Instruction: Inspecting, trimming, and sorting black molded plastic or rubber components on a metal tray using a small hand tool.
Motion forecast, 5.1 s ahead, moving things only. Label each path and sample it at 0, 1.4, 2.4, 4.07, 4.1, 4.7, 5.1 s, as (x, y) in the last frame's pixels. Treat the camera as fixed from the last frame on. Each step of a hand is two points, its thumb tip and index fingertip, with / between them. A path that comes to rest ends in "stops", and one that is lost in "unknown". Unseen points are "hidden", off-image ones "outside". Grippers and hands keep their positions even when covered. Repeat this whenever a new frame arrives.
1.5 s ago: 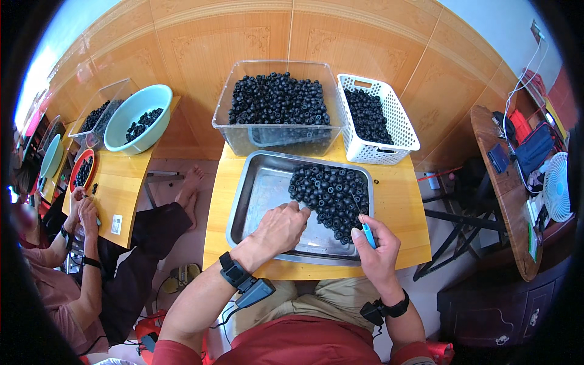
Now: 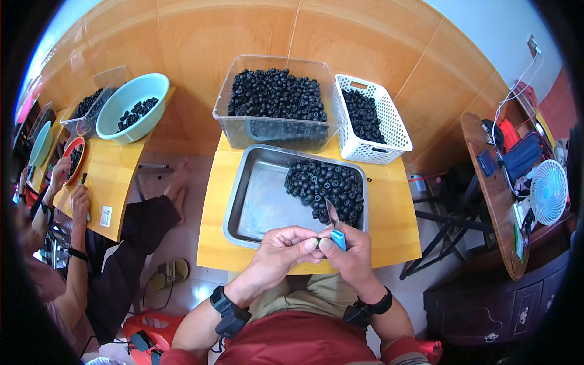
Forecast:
small knife with blue handle: (336, 229) (339, 233) (312, 255) (358, 221) (356, 221) (334, 225) (326, 232)
small black molded cap: (318, 243) (299, 240) (302, 259) hidden hidden hidden hidden
left hand: (310, 242)/(319, 236) (290, 240)/(297, 236) (298, 256)/(302, 249) (296, 216)/(295, 209) (297, 217)/(296, 209) stops
right hand: (320, 243)/(319, 239) (337, 243)/(338, 226) (307, 267)/(308, 243) (352, 229)/(356, 214) (350, 230)/(354, 214) (330, 234)/(332, 220) (327, 241)/(329, 223)

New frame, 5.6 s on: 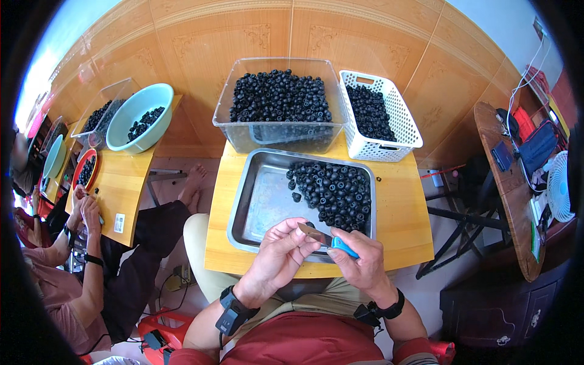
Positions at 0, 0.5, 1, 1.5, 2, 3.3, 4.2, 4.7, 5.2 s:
small knife with blue handle: (331, 241) (331, 235) (331, 249) (397, 131) (397, 179) (350, 236) (317, 253) (316, 251) (317, 244)
small black molded cap: (309, 226) (316, 242) (322, 251) (390, 131) hidden hidden hidden hidden hidden
small black molded cap: (297, 197) (297, 197) (297, 197) (297, 197) (296, 200) (284, 214) (291, 231) (286, 235) (287, 239)
left hand: (299, 229)/(305, 223) (304, 241)/(310, 234) (312, 249)/(312, 245) (296, 217)/(293, 202) (293, 205)/(295, 196) (278, 214)/(285, 203) (278, 234)/(286, 224) (276, 236)/(284, 227) (276, 239)/(284, 232)
right hand: (330, 250)/(334, 231) (321, 249)/(322, 228) (319, 260)/(316, 243) (387, 133)/(394, 126) (389, 181)/(394, 169) (339, 245)/(344, 229) (317, 263)/(323, 243) (316, 260)/(321, 240) (308, 254)/(315, 230)

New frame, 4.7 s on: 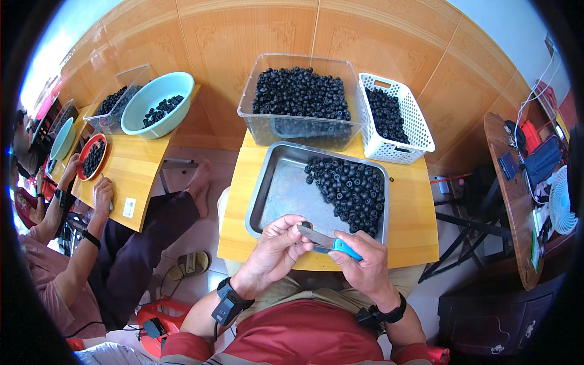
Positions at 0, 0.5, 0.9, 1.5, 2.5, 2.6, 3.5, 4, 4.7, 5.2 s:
small knife with blue handle: (333, 244) (335, 236) (316, 243) (405, 143) (360, 211) (355, 212) (338, 227) (331, 228) (401, 153) (386, 198)
small black molded cap: (306, 226) (307, 229) (312, 239) (398, 142) hidden hidden hidden hidden hidden hidden
small black molded cap: hidden hidden hidden hidden (315, 201) (313, 201) (315, 212) (324, 225) hidden hidden
left hand: (295, 227)/(303, 219) (296, 230)/(304, 223) (305, 241)/(310, 231) (311, 191)/(310, 180) (317, 206)/(317, 197) (314, 204)/(315, 195) (308, 214)/(314, 205) (315, 226)/(322, 216) (308, 185)/(306, 172) (307, 175)/(306, 168)
right hand: (333, 252)/(338, 233) (327, 245)/(334, 222) (315, 248)/(317, 228) (396, 144)/(405, 135) (353, 219)/(358, 203) (348, 221)/(352, 206) (339, 232)/(343, 215) (323, 237)/(329, 213) (393, 154)/(403, 143) (377, 202)/(384, 189)

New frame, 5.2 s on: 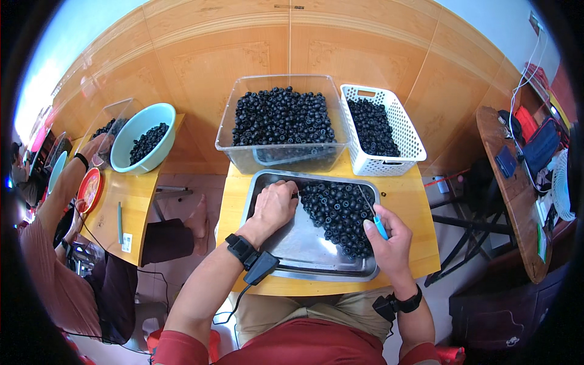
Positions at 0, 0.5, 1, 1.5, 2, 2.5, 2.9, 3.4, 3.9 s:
small knife with blue handle: (376, 218) (360, 231) (331, 249) (327, 256) (348, 237) (314, 259) (372, 190) (384, 196) (378, 225)
small black molded cap: (295, 194) (292, 213) (303, 235) (302, 241) (300, 251) (307, 260) hidden hidden hidden
left hand: (295, 200)/(294, 192) (293, 218)/(291, 211) (293, 235)/(299, 228) (292, 242)/(298, 237) (288, 252)/(294, 247) (299, 259)/(306, 252) (301, 243)/(305, 240) (303, 228)/(299, 217) (304, 213)/(302, 204)
right hand: (367, 223)/(374, 208) (351, 242)/(358, 223) (329, 259)/(333, 239) (325, 266)/(330, 247) (343, 248)/(349, 230) (309, 267)/(310, 247) (360, 195)/(363, 185) (374, 198)/(379, 187) (369, 230)/(374, 215)

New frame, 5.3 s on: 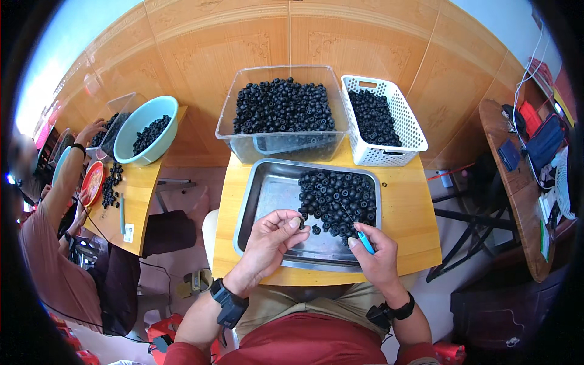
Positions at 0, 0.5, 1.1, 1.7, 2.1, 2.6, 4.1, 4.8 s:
small knife with blue handle: (359, 232) (334, 237) (324, 239) (322, 241) (320, 247) (325, 239) (363, 213) (335, 228)
small black molded cap: (300, 223) (311, 238) (310, 243) (300, 231) (302, 236) (300, 240) hidden hidden
left hand: (293, 221)/(299, 214) (302, 236)/(308, 231) (299, 241)/(305, 237) (295, 232)/(303, 228) (291, 235)/(299, 230) (289, 235)/(296, 236) (306, 226)/(304, 218) (298, 224)/(309, 218)
right hand: (351, 242)/(355, 226) (325, 247)/(329, 228) (309, 251)/(310, 238) (320, 253)/(324, 230) (319, 258)/(324, 235) (321, 251)/(325, 230) (355, 222)/(361, 205) (328, 239)/(332, 222)

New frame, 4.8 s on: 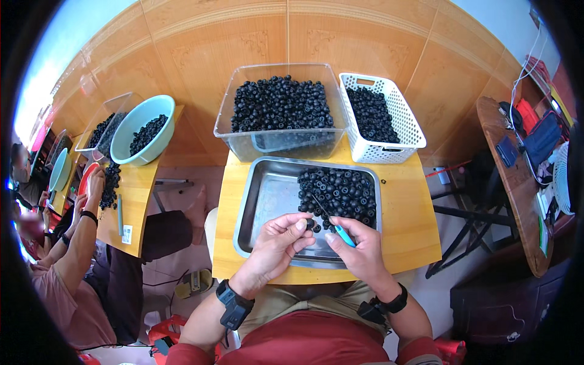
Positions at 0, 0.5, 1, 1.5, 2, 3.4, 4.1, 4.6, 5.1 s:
small knife with blue handle: (336, 225) (329, 233) (318, 242) (330, 230) (323, 237) (353, 225) (329, 246) (328, 248) (345, 230)
small black molded cap: (308, 224) (313, 233) (305, 233) (301, 240) hidden hidden hidden hidden hidden
small black molded cap: hidden hidden hidden hidden hidden (317, 228) (311, 231) (309, 235) (310, 246)
left hand: (299, 222)/(309, 216) (303, 234)/(312, 229) (294, 234)/(303, 227) (290, 238)/(299, 233) (303, 246)/(309, 239) (317, 233)/(317, 223) (297, 233)/(304, 225) (297, 238)/(304, 227) (298, 245)/(306, 238)
right hand: (329, 237)/(333, 219) (315, 242)/(317, 231) (317, 252)/(321, 231) (326, 243)/(329, 224) (313, 250)/(315, 230) (346, 236)/(350, 220) (327, 256)/(332, 236) (325, 260)/(332, 238) (341, 240)/(345, 222)

